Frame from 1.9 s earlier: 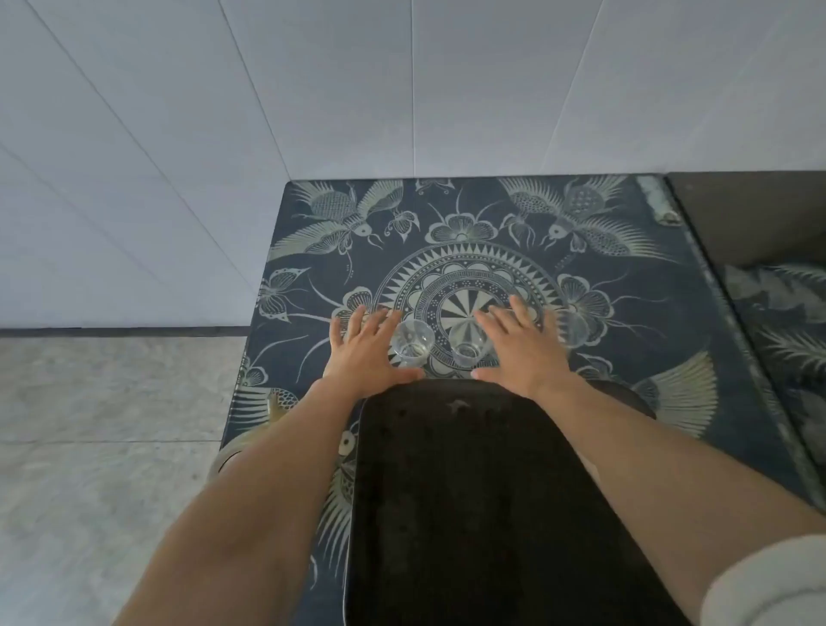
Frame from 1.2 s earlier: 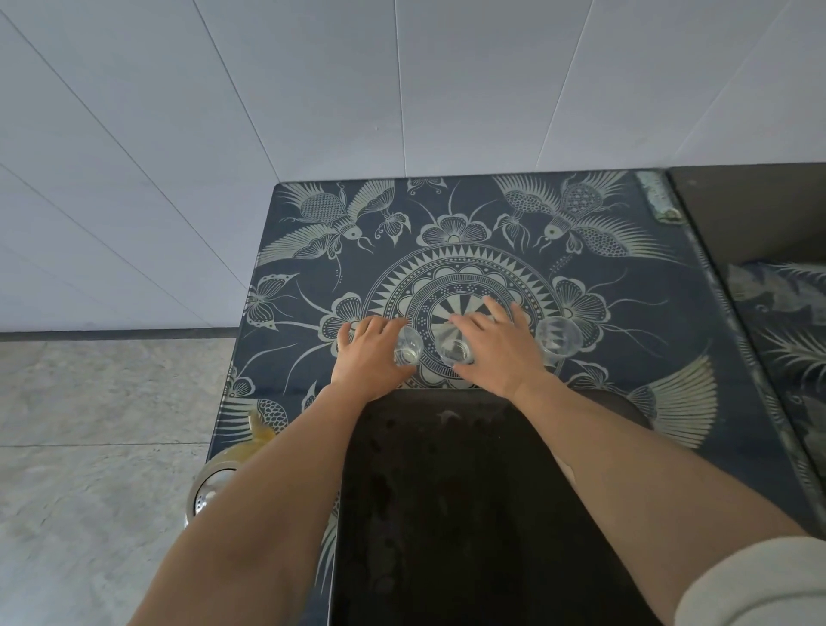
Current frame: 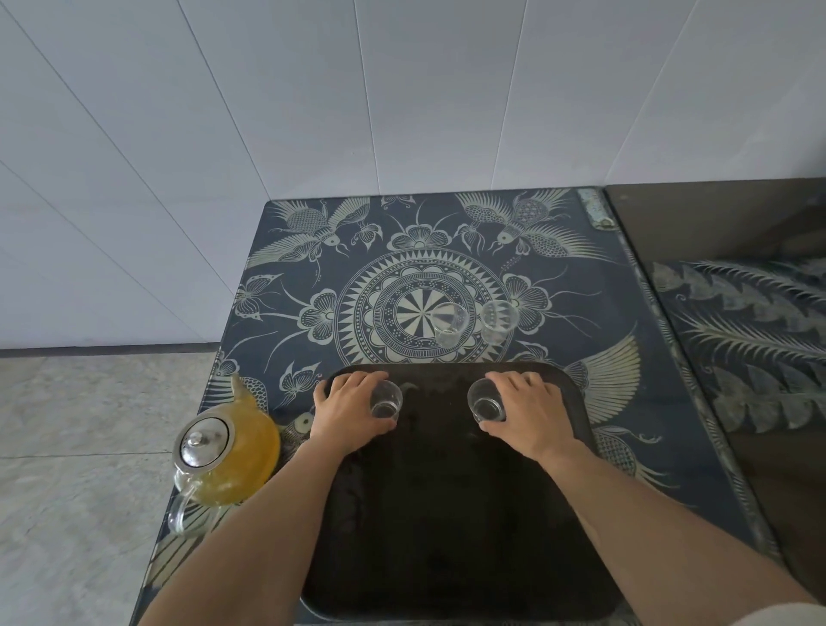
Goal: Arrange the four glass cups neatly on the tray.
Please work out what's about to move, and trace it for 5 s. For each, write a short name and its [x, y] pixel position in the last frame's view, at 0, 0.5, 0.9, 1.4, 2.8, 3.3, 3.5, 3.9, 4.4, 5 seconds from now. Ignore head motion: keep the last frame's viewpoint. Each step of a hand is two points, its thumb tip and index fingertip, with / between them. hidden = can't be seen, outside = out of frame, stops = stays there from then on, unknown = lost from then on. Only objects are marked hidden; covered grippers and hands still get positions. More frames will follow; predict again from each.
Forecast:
small clear glass cup: [450, 323] [450, 323] [450, 323] [450, 323] [431, 320] [441, 366] [442, 399] [422, 466] [400, 496] [398, 502]
small clear glass cup: [498, 319] [498, 319] [498, 319] [498, 319] [493, 318] [539, 366] [553, 404] [518, 470] [500, 493] [501, 499]
left hand: [397, 419]/[387, 372] [404, 426]/[385, 373] [427, 379]/[404, 335] [454, 343]/[434, 297] [444, 332]/[424, 298] [456, 387]/[437, 340] [458, 422]/[438, 370] [440, 493]/[417, 433] [416, 528]/[393, 463] [425, 533]/[394, 458]
right hand: [479, 419]/[488, 371] [481, 430]/[495, 374] [489, 379]/[513, 338] [488, 348]/[509, 295] [489, 333]/[493, 294] [527, 382]/[544, 338] [539, 425]/[556, 379] [506, 489]/[519, 437] [484, 514]/[499, 458] [479, 525]/[501, 452]

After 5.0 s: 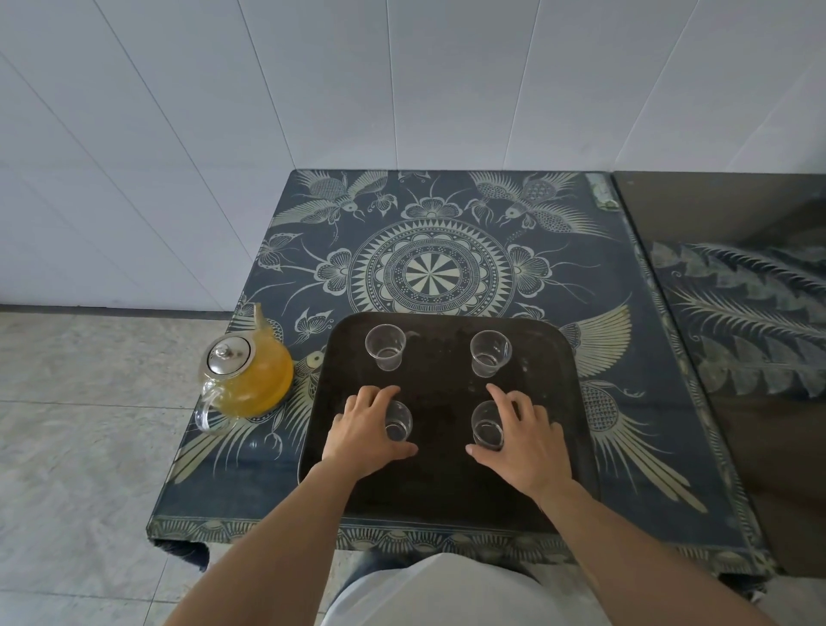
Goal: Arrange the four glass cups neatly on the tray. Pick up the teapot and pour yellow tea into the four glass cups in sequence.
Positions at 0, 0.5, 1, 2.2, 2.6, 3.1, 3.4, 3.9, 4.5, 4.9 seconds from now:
glass teapot with metal lid: [248, 372] [248, 372] [248, 372] [251, 374] [247, 378] [248, 385] [248, 387] [264, 403] [287, 461] [293, 487]
left hand: [418, 444]/[395, 384] [375, 397]/[332, 365] [264, 397]/[224, 384] [221, 391]/[231, 388] [212, 397]/[215, 416] [208, 388]/[209, 424] [208, 395]/[201, 431] [225, 416]/[206, 455] [243, 479]/[221, 532] [254, 511]/[223, 564]
right hand: [467, 443]/[492, 385] [430, 391]/[443, 349] [350, 368]/[357, 327] [256, 327]/[261, 333] [231, 323]/[264, 338] [244, 330]/[269, 346] [250, 337]/[269, 346] [263, 360]/[292, 359] [301, 422]/[343, 397] [310, 445]/[347, 419]

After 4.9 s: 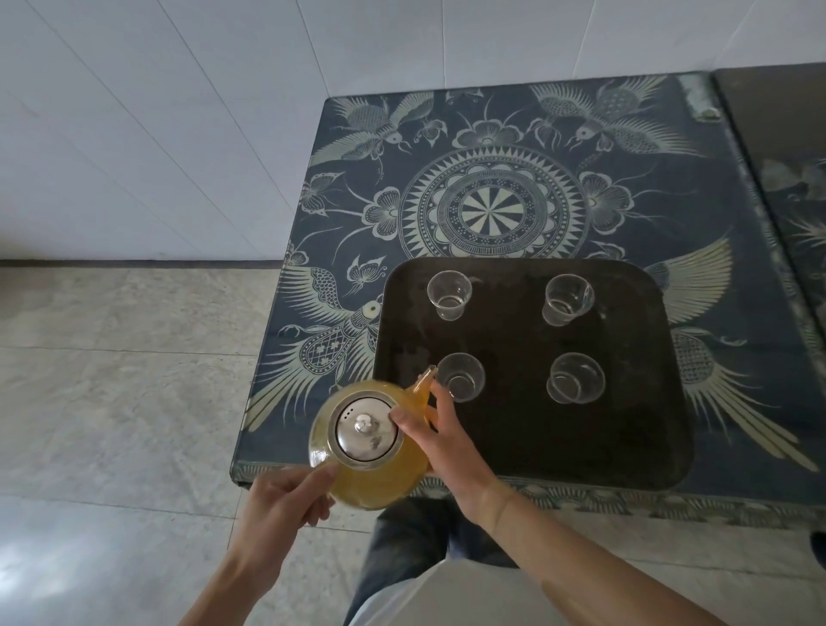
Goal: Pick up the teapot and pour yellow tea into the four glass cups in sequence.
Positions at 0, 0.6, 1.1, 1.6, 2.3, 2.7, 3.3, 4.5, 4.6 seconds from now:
glass teapot with metal lid: [369, 443] [372, 455] [374, 459] [378, 454] [376, 449] [377, 446] [370, 446] [363, 447] [362, 448]
left hand: [340, 471]/[315, 520] [345, 479]/[323, 526] [345, 471]/[321, 522] [350, 458]/[326, 505] [351, 449]/[327, 494] [351, 444]/[336, 489] [344, 441]/[332, 483] [339, 442]/[323, 485] [336, 442]/[321, 485]
right hand: [391, 406]/[417, 373] [395, 412]/[419, 388] [401, 415]/[418, 396] [413, 412]/[419, 397] [410, 405]/[416, 399] [412, 405]/[416, 398] [408, 406]/[409, 398] [401, 407]/[400, 401] [400, 407]/[399, 400]

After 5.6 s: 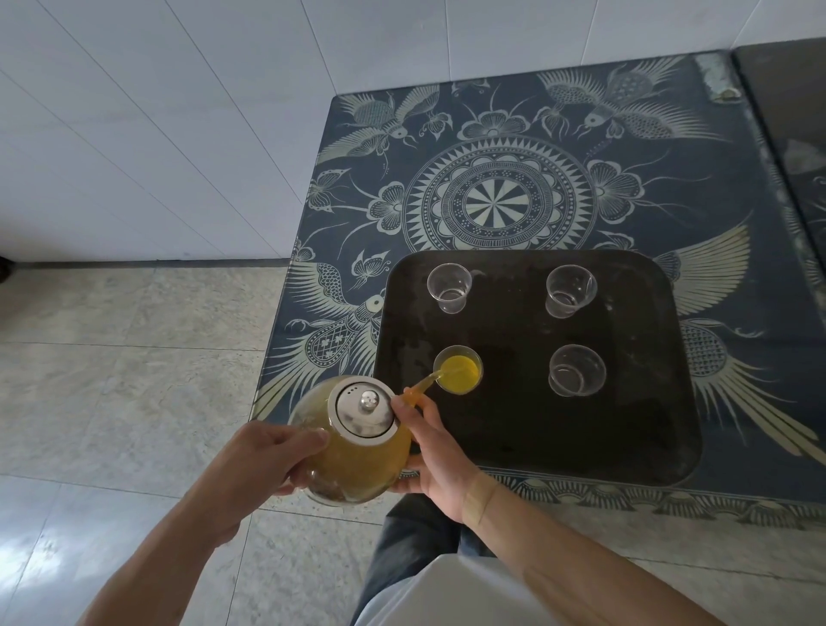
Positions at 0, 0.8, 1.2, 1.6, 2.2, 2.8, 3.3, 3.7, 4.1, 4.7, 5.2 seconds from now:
glass teapot with metal lid: [352, 439] [354, 439] [354, 439] [357, 439] [365, 425] [340, 368] [343, 314] [347, 297] [350, 291] [356, 292] [359, 292]
left hand: [326, 432]/[299, 478] [328, 430]/[312, 472] [329, 428]/[309, 470] [329, 431]/[314, 469] [339, 426]/[310, 461] [290, 376]/[281, 420] [309, 317]/[292, 355] [315, 294]/[297, 330] [325, 278]/[304, 316] [332, 279]/[310, 306] [340, 276]/[320, 303]
right hand: [392, 400]/[395, 393] [392, 398]/[396, 397] [394, 399]/[394, 398] [395, 399]/[397, 396] [400, 386]/[414, 380] [370, 343]/[404, 320] [365, 291]/[406, 275] [370, 281]/[409, 272] [377, 276]/[409, 275] [384, 276]/[409, 279] [390, 276]/[408, 281]

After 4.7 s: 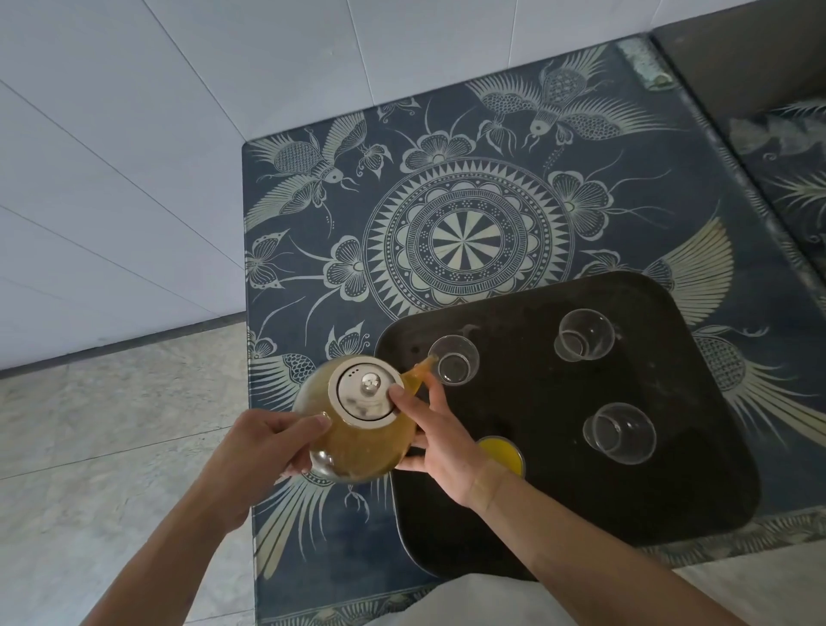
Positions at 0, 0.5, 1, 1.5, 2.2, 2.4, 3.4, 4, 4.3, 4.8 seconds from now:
glass teapot with metal lid: [357, 418] [361, 417] [359, 417] [360, 417] [359, 419] [360, 421] [354, 425] [347, 431] [343, 434] [338, 438]
left hand: [326, 417]/[308, 462] [334, 410]/[320, 451] [333, 409]/[319, 452] [333, 409]/[326, 447] [335, 409]/[331, 444] [337, 409]/[335, 449] [335, 411]/[338, 440] [328, 417]/[333, 443] [325, 420]/[327, 451] [320, 425]/[320, 468]
right hand: [389, 394]/[406, 368] [395, 390]/[406, 371] [393, 389]/[403, 371] [393, 390]/[402, 373] [395, 392]/[401, 376] [393, 391]/[401, 376] [393, 395]/[394, 382] [387, 401]/[386, 387] [384, 402]/[383, 388] [381, 406]/[378, 393]

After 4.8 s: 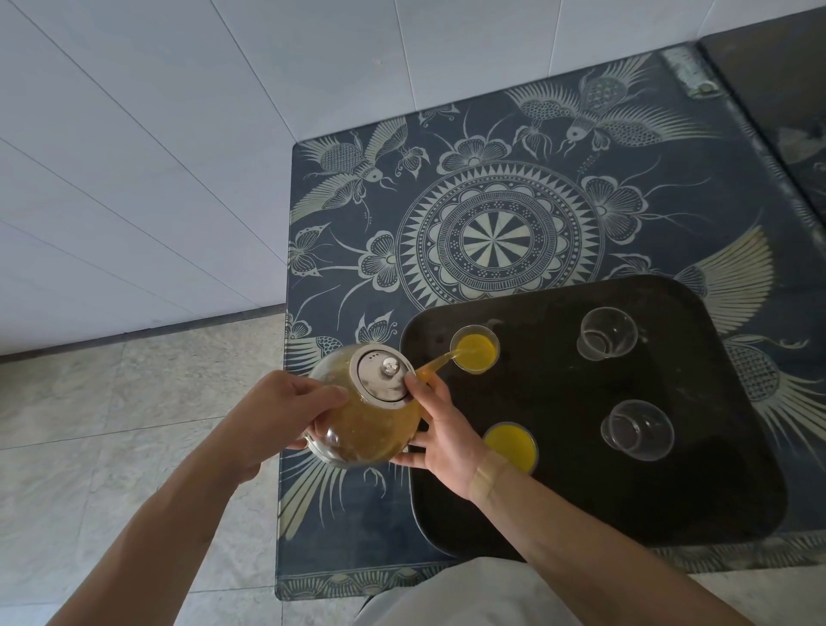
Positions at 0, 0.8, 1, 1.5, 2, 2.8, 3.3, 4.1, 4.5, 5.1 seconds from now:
glass teapot with metal lid: [363, 404] [362, 405] [363, 404] [375, 398] [381, 390] [456, 371] [524, 378] [564, 380] [570, 377] [562, 373]
left hand: [348, 388]/[345, 422] [346, 386]/[345, 413] [348, 384]/[346, 411] [356, 384]/[355, 415] [349, 385]/[332, 421] [433, 385]/[393, 418] [506, 383]/[482, 430] [549, 369]/[571, 419] [559, 362]/[579, 404] [553, 356]/[581, 393]
right hand: [403, 379]/[402, 372] [402, 380]/[401, 373] [403, 378]/[403, 372] [411, 374]/[418, 365] [410, 364]/[439, 347] [501, 337]/[522, 313] [561, 342]/[565, 317] [601, 343]/[582, 327] [604, 343]/[582, 329] [594, 339]/[573, 329]

